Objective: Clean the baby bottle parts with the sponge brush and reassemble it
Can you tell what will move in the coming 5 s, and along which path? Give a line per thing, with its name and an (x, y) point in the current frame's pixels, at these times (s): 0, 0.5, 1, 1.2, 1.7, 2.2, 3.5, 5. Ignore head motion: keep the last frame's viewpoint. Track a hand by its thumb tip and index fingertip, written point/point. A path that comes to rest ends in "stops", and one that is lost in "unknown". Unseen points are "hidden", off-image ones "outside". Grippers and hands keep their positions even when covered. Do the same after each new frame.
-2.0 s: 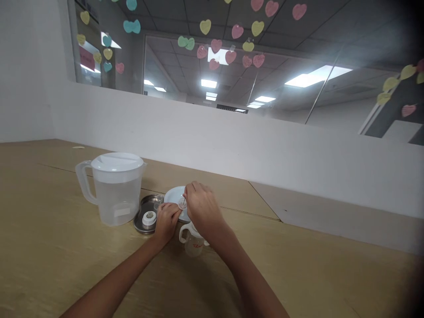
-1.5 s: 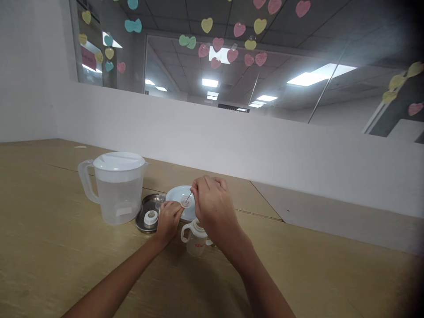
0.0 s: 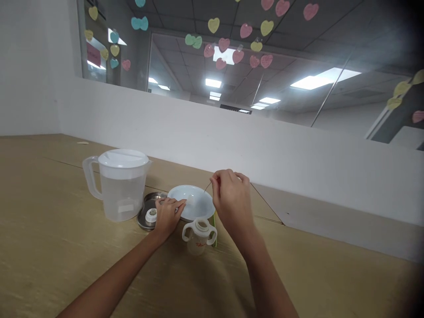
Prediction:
white screw collar: (151, 216) (151, 216) (151, 216) (151, 216) (151, 216) hidden (180, 211) (189, 206)
clear silicone nipple: (187, 203) (188, 208) (186, 199) (182, 200) (205, 193) (210, 201) hidden (180, 206)
thin wire straw brush: (205, 189) (202, 203) (193, 205) (189, 206) stops
left hand: (184, 205)/(187, 203) (183, 206)/(188, 206) (179, 197)/(182, 195) (178, 196)/(180, 192) (185, 206)/(186, 196) (167, 199)/(168, 200) (174, 197)/(174, 195) (171, 191)/(172, 188)
right hand: (215, 178)/(213, 182) (209, 191)/(207, 193) (216, 201)/(212, 201) (203, 190)/(200, 191) (198, 194)/(193, 182) (201, 201)/(205, 196) (170, 222)/(177, 205) (184, 216)/(182, 202)

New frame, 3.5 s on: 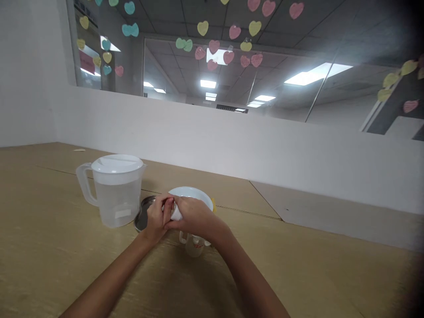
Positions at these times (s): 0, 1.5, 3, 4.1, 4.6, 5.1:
white screw collar: (176, 213) (184, 207) (197, 229) (193, 225) stops
clear silicone nipple: hidden (176, 207) hidden (194, 218) (195, 216) hidden
left hand: (169, 199)/(169, 197) (166, 193)/(167, 190) (202, 238)/(192, 218) (202, 239)/(196, 209) (202, 239)/(196, 207) (159, 197)/(159, 188)
right hand: (165, 224)/(172, 206) (180, 217)/(177, 204) (194, 215)/(201, 217) (191, 220)/(197, 214) (194, 219)/(197, 205) (190, 222)/(197, 205)

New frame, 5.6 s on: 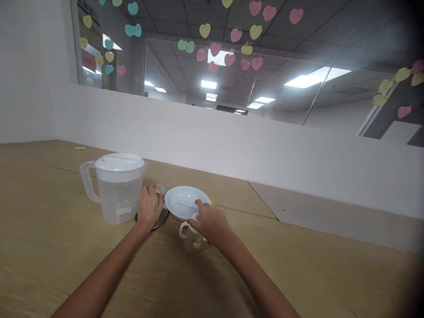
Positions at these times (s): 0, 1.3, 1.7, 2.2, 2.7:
clear bottle cap: (159, 192) (198, 213) stops
left hand: (161, 196)/(156, 189) (204, 234)/(193, 203) (204, 233)/(196, 205) stops
right hand: (191, 219)/(197, 208) (198, 230)/(198, 209) stops

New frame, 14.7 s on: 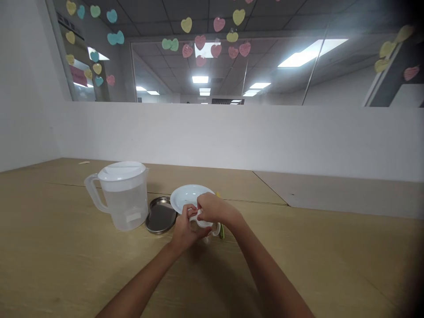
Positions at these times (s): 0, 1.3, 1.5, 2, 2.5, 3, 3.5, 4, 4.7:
baby bottle with white handles: (204, 229) (205, 229) (206, 227) (205, 228) (203, 234) (203, 234) (203, 234) (203, 234) (250, 268)
white screw collar: (203, 221) (204, 219) (205, 216) (206, 199) (208, 188) (208, 192) (207, 195) (212, 200) (219, 196)
clear silicone nipple: hidden (204, 210) (205, 209) (207, 192) (212, 183) (212, 186) (211, 190) (215, 194) (223, 191)
clear flexible bottle straw: hidden hidden hidden (205, 214) (195, 199) (192, 199) (191, 192) (194, 202) (195, 209)
left hand: (210, 229)/(197, 211) (209, 230)/(198, 206) (209, 230)/(200, 203) (207, 222)/(203, 205) (191, 206)/(194, 206) (190, 204)/(191, 203) (185, 201)/(187, 199) (189, 201)/(189, 204) (258, 286)/(268, 270)
right hand: (202, 216)/(199, 211) (207, 205)/(204, 208) (207, 203)/(201, 205) (214, 187)/(205, 187) (221, 177)/(215, 175) (218, 183)/(213, 181) (216, 187)/(212, 186) (219, 190)/(216, 190) (227, 186)/(224, 186)

